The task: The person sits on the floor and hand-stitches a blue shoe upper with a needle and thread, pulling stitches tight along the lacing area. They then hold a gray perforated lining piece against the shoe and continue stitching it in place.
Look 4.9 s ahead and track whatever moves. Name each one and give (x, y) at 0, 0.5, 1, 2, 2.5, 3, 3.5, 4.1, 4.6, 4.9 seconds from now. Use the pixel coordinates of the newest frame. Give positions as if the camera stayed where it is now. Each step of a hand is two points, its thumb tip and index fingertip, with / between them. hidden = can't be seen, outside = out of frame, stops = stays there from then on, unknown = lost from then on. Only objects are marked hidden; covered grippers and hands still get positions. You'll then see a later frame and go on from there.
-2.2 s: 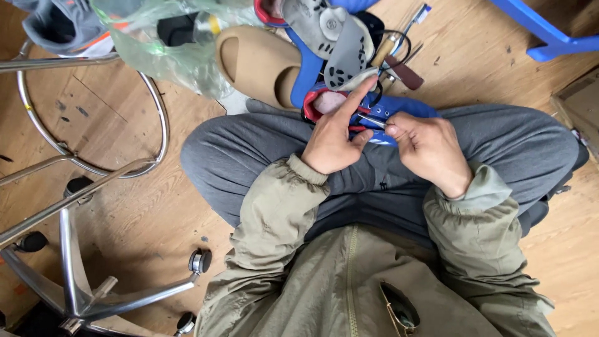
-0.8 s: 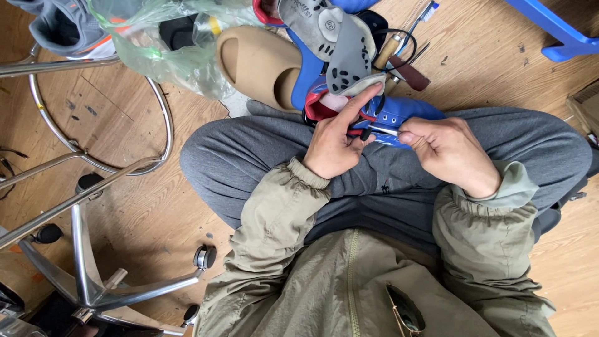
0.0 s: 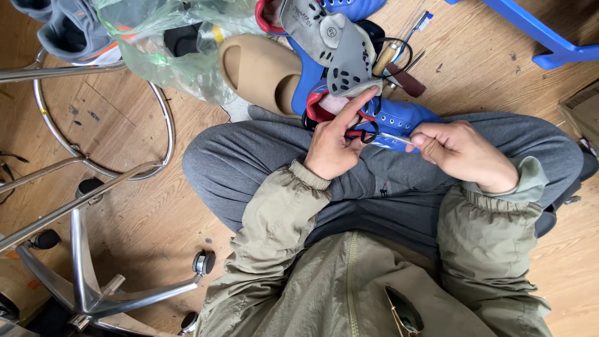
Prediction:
slim metal hand tool: (396, 139) (390, 131) (386, 142) (389, 141) (391, 131) (384, 132) (395, 132) (385, 150) (389, 131) (387, 147)
left hand: (358, 144)/(372, 89) (358, 142)/(373, 95) (357, 144)/(373, 95) (361, 144)/(374, 99) (358, 144)/(373, 100) (355, 145)/(372, 105) (358, 142)/(368, 107) (360, 143)/(373, 100) (361, 142)/(371, 95) (357, 143)/(372, 95)
right hand: (415, 143)/(411, 151) (405, 136)/(404, 150) (408, 148)/(405, 151) (411, 148)/(407, 153) (409, 133)/(409, 147) (407, 142)/(405, 146) (414, 136)/(411, 147) (405, 153)/(404, 154) (406, 136)/(407, 146) (407, 152)/(405, 152)

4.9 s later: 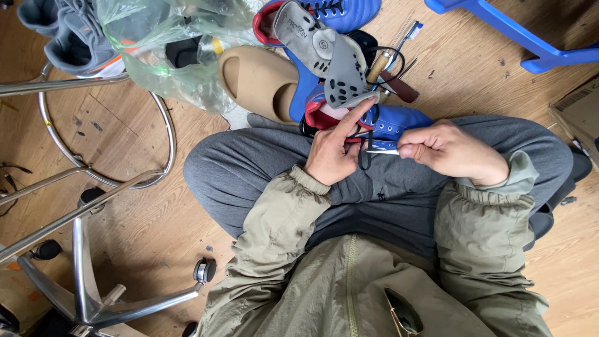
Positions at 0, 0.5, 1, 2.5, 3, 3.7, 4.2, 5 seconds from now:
slim metal hand tool: (385, 152) (386, 135) (388, 138) (390, 138) (380, 137) (381, 139) (382, 137) (386, 148)
right hand: (405, 156)/(403, 156) (403, 141)/(401, 147) (404, 139)/(405, 149) (409, 142)/(406, 153) (402, 145)/(397, 146) (402, 146)/(400, 148) (403, 144)/(401, 148) (407, 149)/(405, 153)

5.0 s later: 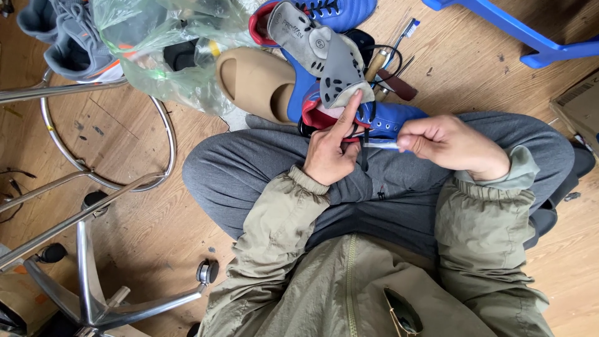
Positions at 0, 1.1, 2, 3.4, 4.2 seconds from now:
blue shoe with red lining and black lace: (376, 120) (378, 120) (388, 130) (390, 127) (392, 124)
slim metal hand tool: (383, 145) (383, 156) (395, 145) (385, 158) (392, 146)
gray perforated insole: (342, 75) (343, 75) (347, 78) (349, 89) (346, 85)
left hand: (346, 149)/(357, 94) (358, 145)/(360, 95) (367, 150)/(373, 104) (371, 157)/(368, 155) (366, 153)/(365, 153)
right hand: (404, 146)/(402, 150) (405, 152)/(403, 155) (416, 152)/(415, 137) (413, 157)/(409, 149) (417, 147)/(416, 141)

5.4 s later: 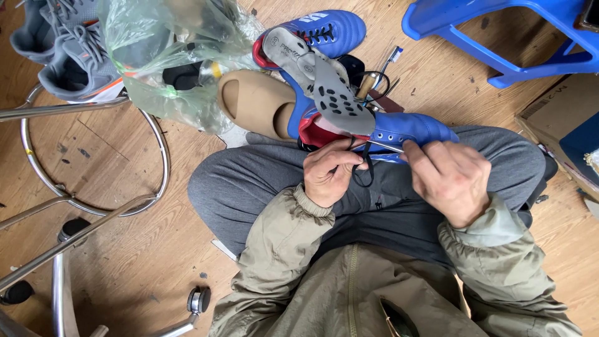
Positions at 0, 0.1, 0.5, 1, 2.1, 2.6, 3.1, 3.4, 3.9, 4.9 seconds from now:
blue shoe with red lining and black lace: (384, 132) (384, 132) (382, 132) (381, 131) (380, 131) (378, 131) (377, 143) (377, 152) (372, 133) outside
slim metal hand tool: (387, 147) (379, 158) (380, 156) (377, 162) (385, 145) (389, 144) (401, 156) (413, 140) (420, 125) (355, 47)
gray perforated insole: (339, 99) (339, 100) (338, 100) (337, 100) (337, 99) (335, 99) (345, 103) (340, 108) (336, 93) outside
left hand: (358, 157)/(361, 164) (359, 158)/(362, 163) (358, 157)/(360, 163) (357, 159)/(359, 165) (356, 157)/(358, 163) (357, 157)/(357, 161) (351, 152)/(352, 135) (375, 143)/(326, 115) (349, 116)/(349, 121) (312, 27)/(317, 11)
right hand: (416, 156)/(405, 145) (408, 163)/(397, 152) (406, 163)/(398, 152) (405, 168)/(394, 157) (412, 153)/(403, 149) (414, 152)/(407, 146) (418, 156)/(420, 155) (428, 150)/(424, 149) (439, 132)/(427, 134) (375, 46)/(371, 44)

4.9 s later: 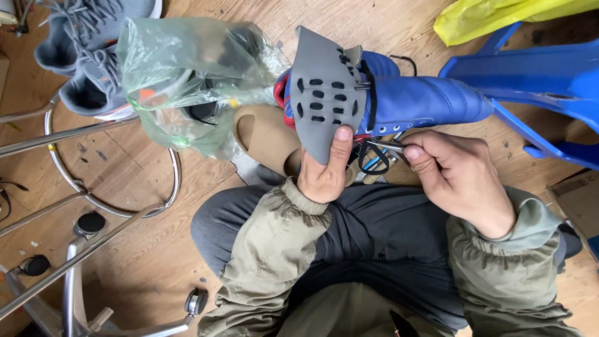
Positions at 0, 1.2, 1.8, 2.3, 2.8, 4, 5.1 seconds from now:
blue shoe with red lining and black lace: (393, 103) (397, 111) (392, 112) stops
slim metal hand tool: (388, 146) (388, 152) (384, 158) (382, 159) (384, 159) (385, 173) (385, 173)
gray perforated insole: (325, 95) (330, 99) (330, 101) (330, 102) (332, 103) (333, 103) (336, 99)
right hand: (410, 152)/(407, 147) (407, 151)/(411, 154) (402, 159)/(404, 160) (401, 160)/(404, 161) (405, 156)/(405, 160) (403, 166)/(405, 170) (403, 165)/(406, 171)

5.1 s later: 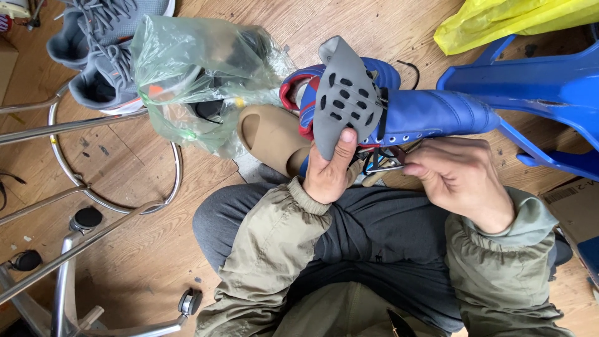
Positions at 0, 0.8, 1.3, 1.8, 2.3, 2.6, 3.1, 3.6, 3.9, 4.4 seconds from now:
blue shoe with red lining and black lace: (400, 114) (399, 111) (400, 111) (401, 113) (400, 114) (400, 114) (400, 115) (397, 113) (397, 112) (413, 103)
slim metal hand tool: (389, 168) (396, 152) (394, 151) (396, 152) (400, 156) (398, 179) (404, 155) (402, 161) (403, 153) (403, 142)
gray perforated insole: (345, 96) (347, 99) (349, 99) (348, 99) (347, 99) (346, 97) (349, 99) (345, 97) (348, 98) (363, 89)
left hand: (349, 135)/(359, 114) (352, 136)/(362, 119) (355, 136)/(365, 120) (352, 137)/(363, 118) (350, 136)/(361, 118) (348, 135)/(358, 114) (354, 136)/(364, 122) (349, 132)/(360, 114) (352, 135)/(362, 120) (380, 139)/(379, 115)
right hand: (406, 161)/(410, 168) (415, 148)/(419, 155) (415, 148)/(417, 155) (415, 148)/(418, 154) (417, 150)/(420, 156) (415, 174)/(414, 172) (422, 153)/(419, 154) (421, 158)/(421, 160) (423, 152)/(421, 153) (421, 144)/(419, 143)

